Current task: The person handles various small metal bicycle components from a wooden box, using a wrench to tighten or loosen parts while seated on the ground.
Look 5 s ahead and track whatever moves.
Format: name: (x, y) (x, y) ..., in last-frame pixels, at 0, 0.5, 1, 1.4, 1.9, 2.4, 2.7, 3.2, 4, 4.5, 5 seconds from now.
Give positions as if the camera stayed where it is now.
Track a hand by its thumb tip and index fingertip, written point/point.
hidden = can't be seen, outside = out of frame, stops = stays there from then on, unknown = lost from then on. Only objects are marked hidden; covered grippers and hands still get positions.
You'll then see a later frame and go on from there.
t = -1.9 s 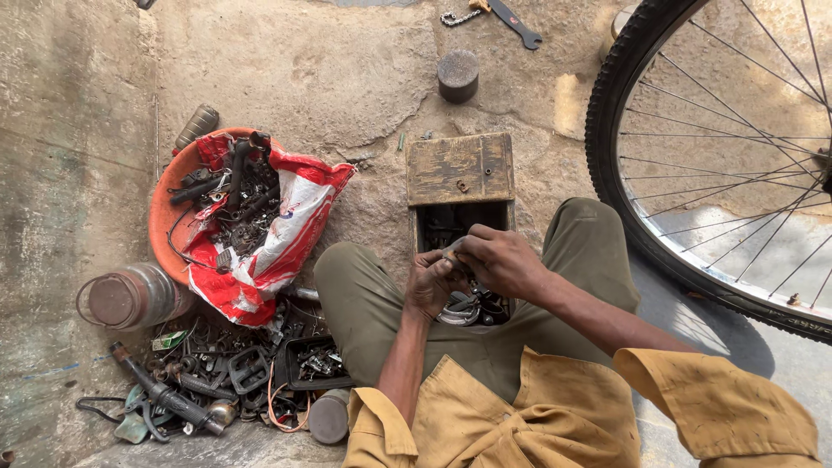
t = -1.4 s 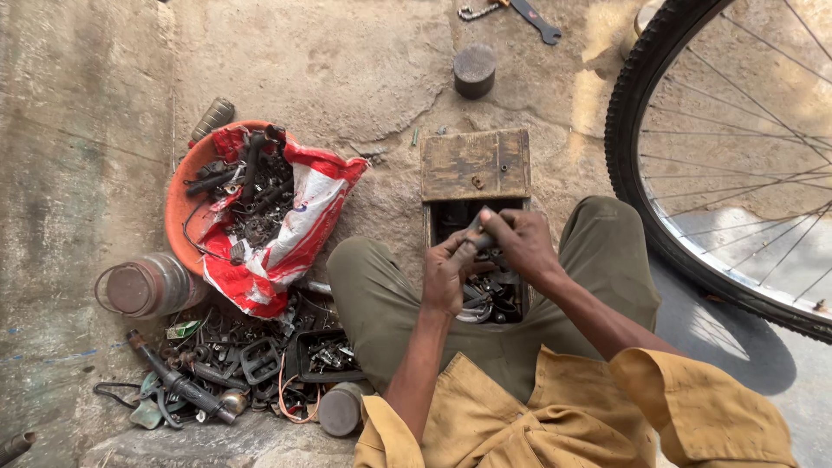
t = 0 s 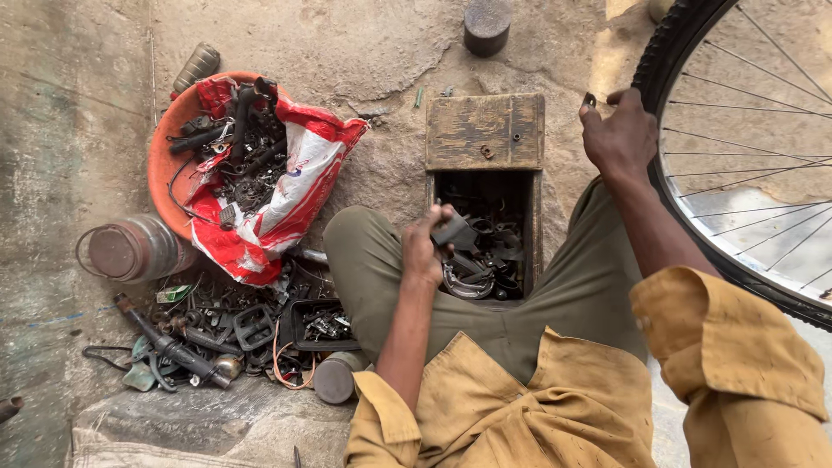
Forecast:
dark plastic clamp bracket: (452, 233) (464, 241) (465, 241) (465, 240) (468, 243) (461, 232) (462, 233) (462, 233) hidden hidden hidden
small dark round cap: (589, 101) (629, 109) stops
short metal bolt: hidden (458, 206) (467, 211) (471, 213) (475, 209) (489, 210) (495, 208) (511, 134) stops
small black plastic block: hidden hidden hidden hidden hidden hidden (428, 211) (411, 192) (417, 170) stops
small silver wrench: hidden hidden hidden hidden hidden hidden hidden hidden (665, 266) (591, 230) (650, 235)
ring clamp with bolt: hidden hidden hidden hidden hidden hidden hidden hidden (462, 216) (483, 228) (481, 216)
left hand: (434, 208)/(445, 214) (460, 215)/(460, 204) (465, 216)/(464, 207) (467, 217)/(466, 206) (469, 216)/(466, 207) (440, 201)/(442, 198) (418, 199)/(415, 193) (417, 190)/(398, 180) (454, 201)/(467, 193) (492, 236)/(492, 222) (482, 201)/(482, 196)
right hand: (589, 111)/(610, 106) (521, 140)/(531, 144) (472, 209)/(467, 197) (464, 194)/(482, 212) (475, 193)/(493, 215) (495, 199)/(507, 206) (501, 196)/(514, 205) (519, 131)/(525, 138) (697, 178)/(659, 196) (599, 194)/(571, 208) (643, 212)/(632, 214)

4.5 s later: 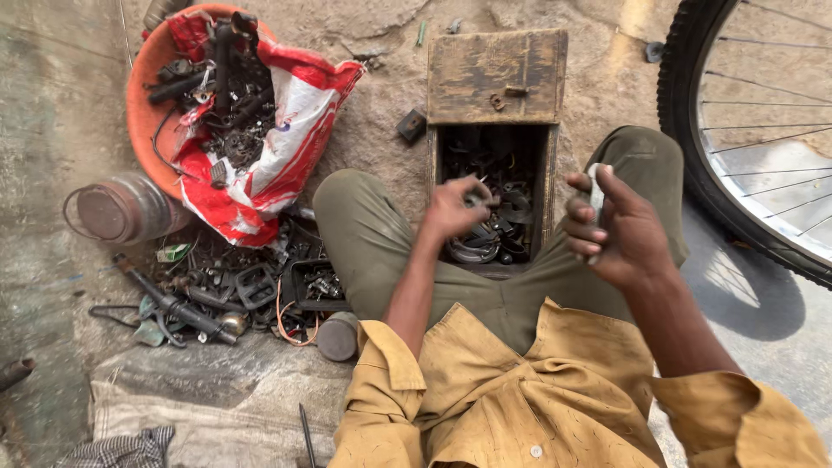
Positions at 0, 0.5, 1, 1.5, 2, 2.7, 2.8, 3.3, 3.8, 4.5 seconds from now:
small silver wrench: (595, 211) (659, 215) (602, 223) (545, 258) (531, 267) (537, 275) (538, 274) (533, 263) (529, 229) (525, 189)
ring clamp with bolt: (477, 199) (475, 188) (473, 174) (517, 224) (512, 236) (518, 248) (519, 255) (516, 260) (505, 237) (502, 238)
left hand: (486, 208)/(487, 192) (477, 165)/(477, 160) (466, 161)/(460, 151) (513, 219)/(520, 197) (514, 245)/(521, 196) (528, 249)/(528, 226) (519, 258)/(521, 236) (498, 249)/(519, 261) (513, 227)/(493, 236) (491, 200)/(508, 234)
right hand: (608, 170)/(575, 185) (655, 190)/(642, 190) (615, 195)/(589, 189) (556, 226)/(536, 236) (545, 251)/(527, 258) (552, 251)/(537, 276) (553, 250)/(538, 276) (540, 272)/(521, 291) (522, 249)/(549, 236) (537, 130)/(540, 147)

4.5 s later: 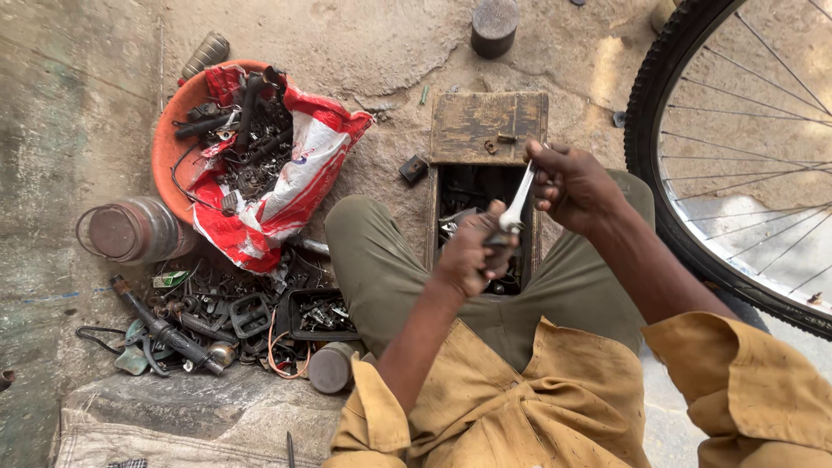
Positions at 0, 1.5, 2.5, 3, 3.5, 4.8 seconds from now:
small silver wrench: (521, 192) (539, 212) (488, 264) (526, 234) (493, 264) (536, 241)
ring clamp with bolt: (502, 235) (521, 262) (496, 239) (477, 247) (489, 243) (516, 282)
left hand: (492, 201)/(507, 232) (515, 230)/(530, 270) (487, 212)/(499, 242) (474, 213)/(480, 251) (481, 209)/(493, 229) (524, 254)/(532, 281)
right hand: (529, 142)/(532, 157) (538, 171)/(537, 179) (490, 298)/(484, 278) (551, 232)/(546, 221) (481, 327)/(482, 310) (536, 209)/(529, 215)

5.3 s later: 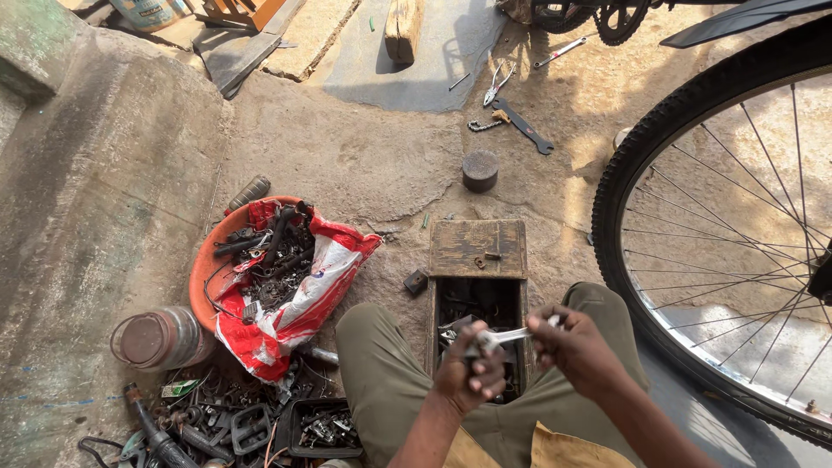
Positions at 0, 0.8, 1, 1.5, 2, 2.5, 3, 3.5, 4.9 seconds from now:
small silver wrench: (517, 333) (532, 331) (493, 347) (546, 310) (531, 316) (541, 321) (533, 330) (538, 335) (541, 339)
ring clamp with bolt: (478, 348) (508, 372) (489, 337) (488, 337) (492, 330) (494, 332) (485, 332) (488, 336) (487, 327)
left hand: (472, 325)/(479, 347) (518, 347)/(518, 373) (485, 313)/(491, 326) (481, 311)/(495, 335) (495, 314)/(496, 320) (498, 316)/(502, 322) (505, 335)/(501, 322) (499, 331)/(500, 331) (513, 343)/(496, 312)
right hand: (533, 320)/(529, 323) (530, 313)/(528, 314) (497, 371)/(491, 354) (572, 287)/(563, 296) (507, 333)/(502, 329) (512, 328)/(504, 325) (503, 334)/(504, 329) (503, 349)/(505, 340) (516, 315)/(519, 328)

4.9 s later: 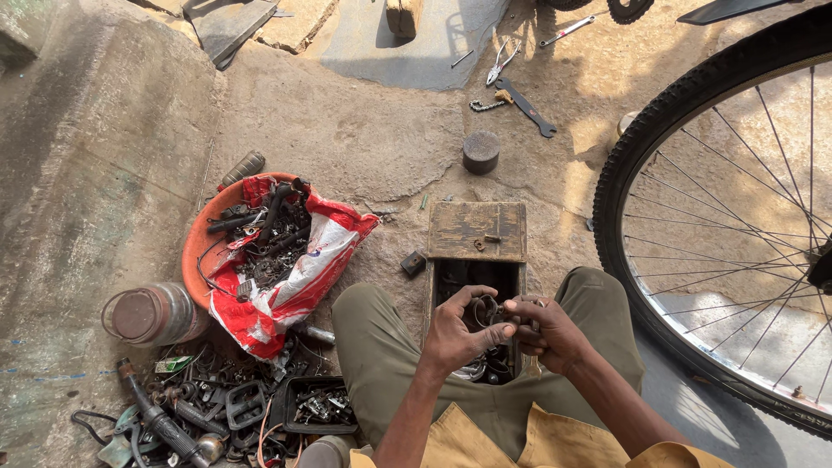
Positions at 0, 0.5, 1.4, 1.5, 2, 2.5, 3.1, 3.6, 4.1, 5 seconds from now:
ring clamp with bolt: (484, 312) (486, 313) (479, 310) (491, 312) (507, 310) (505, 318) (512, 312) (514, 305) (508, 309) (503, 311)
left hand: (510, 328)/(492, 297) (493, 311)/(490, 299) (482, 306)/(471, 307) (479, 310)/(467, 303) (486, 317)/(486, 309) (488, 309)/(482, 327) (493, 309)/(491, 313) (493, 307)/(497, 305) (486, 310)/(486, 299) (487, 293)/(488, 310)
right hand: (512, 301)/(515, 314) (512, 308)/(503, 313) (495, 319)/(491, 317) (487, 321)/(487, 314) (502, 315)/(503, 301) (494, 336)/(496, 316) (501, 324)/(506, 310) (502, 313)/(508, 304) (496, 323)/(503, 308) (496, 321)/(504, 305)

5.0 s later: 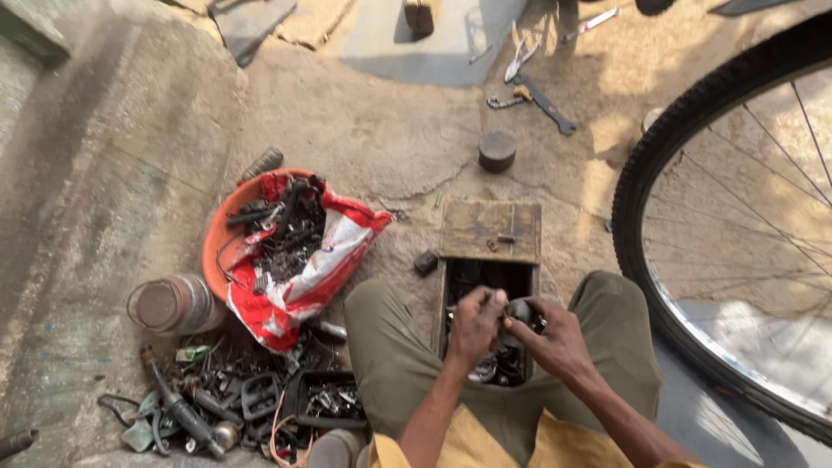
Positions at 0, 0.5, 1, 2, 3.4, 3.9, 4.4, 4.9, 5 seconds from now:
small silver wrench: (542, 324) (543, 326) (540, 323) (541, 320) hidden hidden (551, 313) (586, 342) (585, 343)
ring clamp with bolt: (517, 312) (518, 312) (516, 309) (521, 312) (514, 316) (513, 323) (527, 304) (576, 300) (575, 301)
left hand: (501, 294)/(503, 311) (502, 298)/(500, 304) (494, 291)/(501, 299) (499, 300)/(505, 313) (495, 306)/(505, 314) (500, 322)/(502, 321) (485, 294)/(487, 302) (463, 245)/(459, 240) (464, 245)/(461, 241)
right hand: (510, 323)/(519, 306) (508, 321)/(516, 302) (507, 318)/(515, 303) (514, 320)/(522, 308) (501, 327)/(512, 314) (498, 338)/(505, 312) (514, 315)/(526, 302) (586, 285)/(577, 290) (585, 286)/(575, 289)

